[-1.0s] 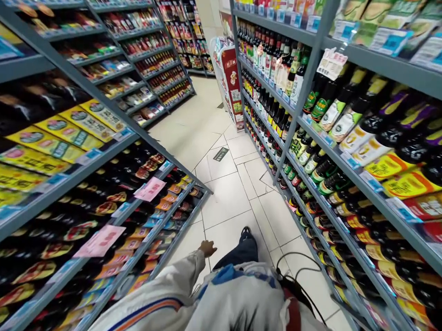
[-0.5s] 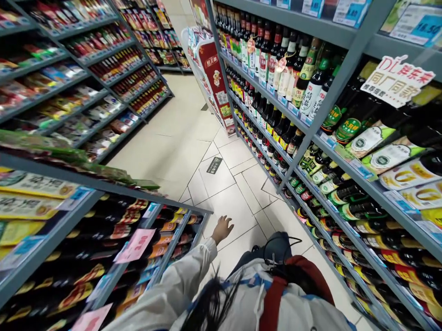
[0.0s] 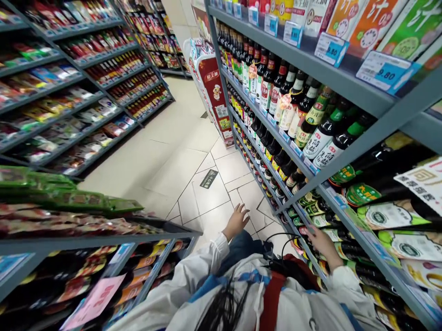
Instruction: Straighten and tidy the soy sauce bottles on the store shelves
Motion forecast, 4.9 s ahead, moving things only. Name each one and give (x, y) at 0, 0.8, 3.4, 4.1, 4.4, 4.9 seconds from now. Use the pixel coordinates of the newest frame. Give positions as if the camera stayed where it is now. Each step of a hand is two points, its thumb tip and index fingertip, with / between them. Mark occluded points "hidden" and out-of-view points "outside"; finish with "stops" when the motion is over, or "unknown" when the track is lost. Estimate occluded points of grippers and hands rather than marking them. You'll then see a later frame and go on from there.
left hand: (249, 216)/(250, 211) (261, 161)/(266, 160) unknown
right hand: (305, 222)/(304, 221) (305, 198)/(309, 203) (320, 209)/(332, 208) (323, 199)/(327, 200) (328, 226)/(334, 221) (331, 218)/(337, 217)

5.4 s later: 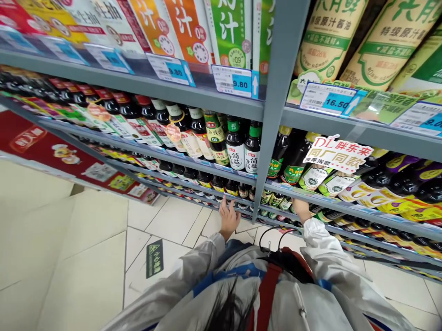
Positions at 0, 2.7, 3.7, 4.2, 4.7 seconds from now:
right hand: (292, 195)/(292, 190) (189, 179)/(191, 169) (183, 160)/(193, 160) (184, 184)/(199, 171) (223, 173)/(239, 164)

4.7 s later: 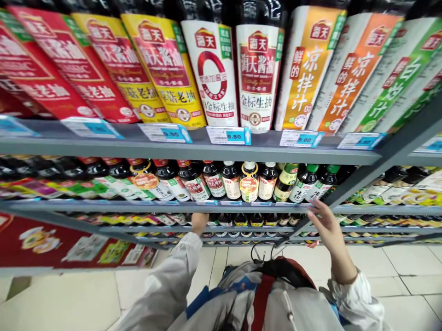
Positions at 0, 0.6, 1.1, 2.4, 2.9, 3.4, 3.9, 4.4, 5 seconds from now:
green-capped soy sauce bottle with white label: (322, 186) (336, 188) (336, 186) (326, 182) stops
green-capped soy sauce bottle with white label: (304, 185) (304, 185) (315, 187) (306, 181) stops
left hand: (206, 211)/(208, 208) (308, 196)/(315, 176) (318, 170)/(308, 166) (272, 182)/(277, 167) (274, 162)/(268, 157) (275, 157)/(271, 155) (277, 156)/(268, 156) (234, 212)/(240, 199) (194, 212)/(202, 201)
right hand: (311, 213)/(314, 199) (332, 166)/(335, 162) (333, 164)/(336, 163) (288, 165)/(295, 160) (285, 164)/(297, 159) (285, 166)/(297, 158) (285, 166)/(298, 158) (282, 180)/(286, 171) (247, 160)/(259, 164)

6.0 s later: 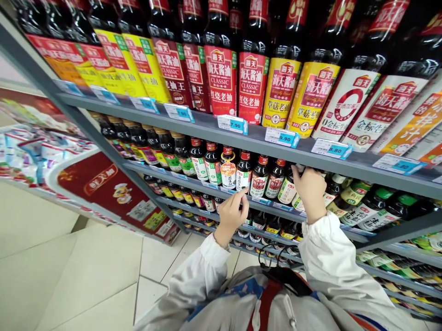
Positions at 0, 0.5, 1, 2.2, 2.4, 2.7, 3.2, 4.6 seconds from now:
left hand: (244, 196)/(249, 188) (238, 195)/(243, 189) (242, 196)/(248, 190) (228, 200)/(225, 187) (233, 197)/(234, 186) (259, 189)/(252, 178) (260, 178)/(256, 163) (266, 161)/(263, 148)
right hand: (295, 166)/(303, 173) (295, 164)/(306, 173) (294, 167)/(305, 175) (277, 161)/(287, 167) stops

